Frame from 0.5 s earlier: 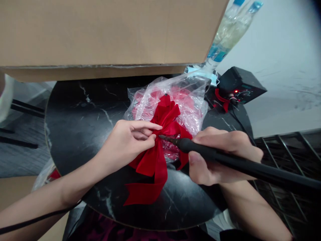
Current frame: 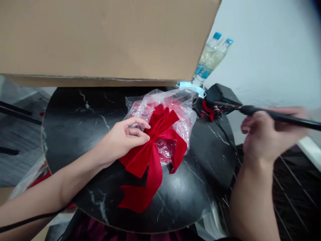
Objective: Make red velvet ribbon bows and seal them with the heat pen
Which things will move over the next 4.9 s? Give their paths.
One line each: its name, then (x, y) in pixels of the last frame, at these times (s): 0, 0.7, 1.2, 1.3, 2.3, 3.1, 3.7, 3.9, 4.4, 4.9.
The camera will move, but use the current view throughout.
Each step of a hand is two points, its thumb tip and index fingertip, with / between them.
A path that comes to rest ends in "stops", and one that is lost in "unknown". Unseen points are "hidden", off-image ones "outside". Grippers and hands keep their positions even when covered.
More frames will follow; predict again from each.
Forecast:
black heat pen: (208, 118) (212, 105) (207, 105) (211, 110) stops
red velvet bow: (152, 137) (152, 134) (153, 137) (153, 136) (150, 166) (149, 161) (136, 159) (129, 158) (103, 162) (102, 176)
left hand: (154, 137)/(151, 129) (152, 133)/(151, 126) (152, 138)/(150, 127) (152, 139)/(150, 127) (151, 171)/(148, 149) (135, 174)/(144, 159) (109, 165)/(125, 169) (117, 162)/(122, 155) (106, 149)/(98, 158) (133, 151)/(123, 169)

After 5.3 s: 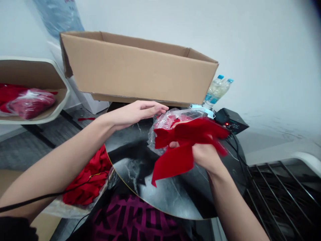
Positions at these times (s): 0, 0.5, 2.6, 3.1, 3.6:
red velvet bow: (193, 136) (170, 130) hidden hidden hidden
large cardboard box: (139, 70) (139, 70) (139, 70) (141, 61) (120, 41)
left hand: (165, 108)/(171, 112) (162, 129)/(163, 129) unknown
right hand: (172, 142)/(172, 132) (186, 135)/(180, 133) (194, 104)/(196, 96) (165, 89)/(168, 81) (162, 70)/(170, 52)

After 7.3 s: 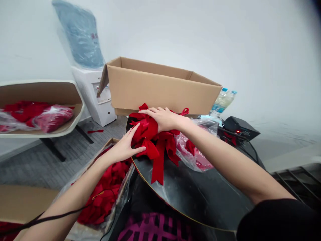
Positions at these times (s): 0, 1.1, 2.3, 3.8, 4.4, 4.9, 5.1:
red velvet bow with silver tie: hidden hidden outside (216, 155) stops
left hand: (143, 144)/(139, 121) (151, 138)/(149, 124) (166, 142)/(168, 125) (212, 138)/(205, 136) (212, 138)/(214, 134) (208, 136)/(212, 130) (209, 137)/(212, 131)
right hand: (153, 132)/(140, 114) (164, 123)/(160, 116) outside/(316, 144) (217, 137)/(221, 141) (216, 141)/(220, 137) (215, 138)/(216, 132) (214, 138)/(212, 132)

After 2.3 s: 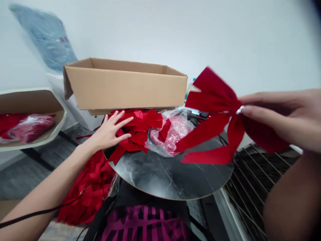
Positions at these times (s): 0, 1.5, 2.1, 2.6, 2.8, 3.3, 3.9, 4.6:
red velvet bow with silver tie: (239, 111) (170, 136) (170, 136) (170, 136) (170, 136) (170, 143) (180, 140) (190, 139)
short red velvet strip: hidden (174, 119) (173, 120) (171, 120) (171, 120) (184, 138) (198, 156) (192, 146)
left hand: (131, 133)/(133, 117) (171, 123)/(168, 123) (170, 123)/(171, 119) (168, 121)/(170, 116) (168, 123)/(170, 117) (170, 148)/(172, 141) (181, 150)/(182, 151) (187, 138)/(187, 138)
right hand: (233, 119)/(225, 112) (174, 121)/(178, 125) (174, 125)/(175, 121) (174, 123)/(174, 118) (174, 123)/(172, 118) (187, 138)/(184, 140) (201, 159)/(199, 160) (202, 152)/(198, 151)

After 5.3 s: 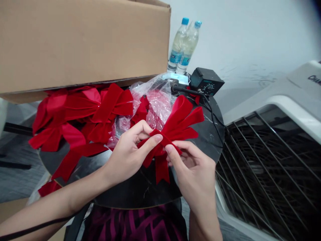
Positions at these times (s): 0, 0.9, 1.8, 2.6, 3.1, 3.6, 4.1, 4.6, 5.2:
red velvet bow with silver tie: (162, 141) (159, 137) (158, 149) (162, 149) (153, 153) (138, 134) (140, 149) (142, 152) (143, 153)
short red velvet strip: (166, 143) (161, 138) (162, 150) (166, 152) (157, 151) (141, 133) (146, 147) (147, 150) (148, 150)
left hand: (162, 135)/(152, 142) (159, 132)/(156, 132) (161, 147)/(151, 138) (160, 153)/(153, 130) (162, 156)/(158, 153) (146, 136)/(134, 135) (150, 157)/(140, 150) (148, 159)/(145, 155) (153, 161)/(148, 159)
right hand: (167, 147)/(167, 146) (162, 146)/(167, 143) (163, 153)/(171, 154) (172, 157)/(176, 151) (180, 173)/(170, 175) (179, 228)/(160, 220) (168, 164)/(152, 160) (155, 152)/(145, 146) (153, 151)/(146, 150)

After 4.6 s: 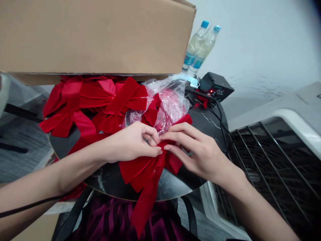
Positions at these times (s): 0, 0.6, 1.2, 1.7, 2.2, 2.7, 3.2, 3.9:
red velvet bow with silver tie: (162, 147) (164, 147) (168, 137) (163, 130) (164, 126) (167, 132) (169, 131) (164, 126)
short red velvet strip: (162, 145) (164, 145) (167, 135) (162, 127) (163, 124) (167, 131) (169, 132) (163, 126)
left hand: (162, 155)/(160, 150) (168, 156)/(163, 154) (171, 145)/(167, 135) (168, 135)/(163, 129) (167, 126)/(161, 121) (165, 133)/(162, 118) (170, 132)/(174, 133) (166, 129)/(166, 122)
right hand: (170, 148)/(161, 142) (169, 147)/(162, 146) (178, 147)/(177, 141) (177, 148)/(179, 140) (167, 147)/(166, 142) (174, 140)/(170, 139) (173, 132)/(169, 145) (197, 103)/(197, 108)

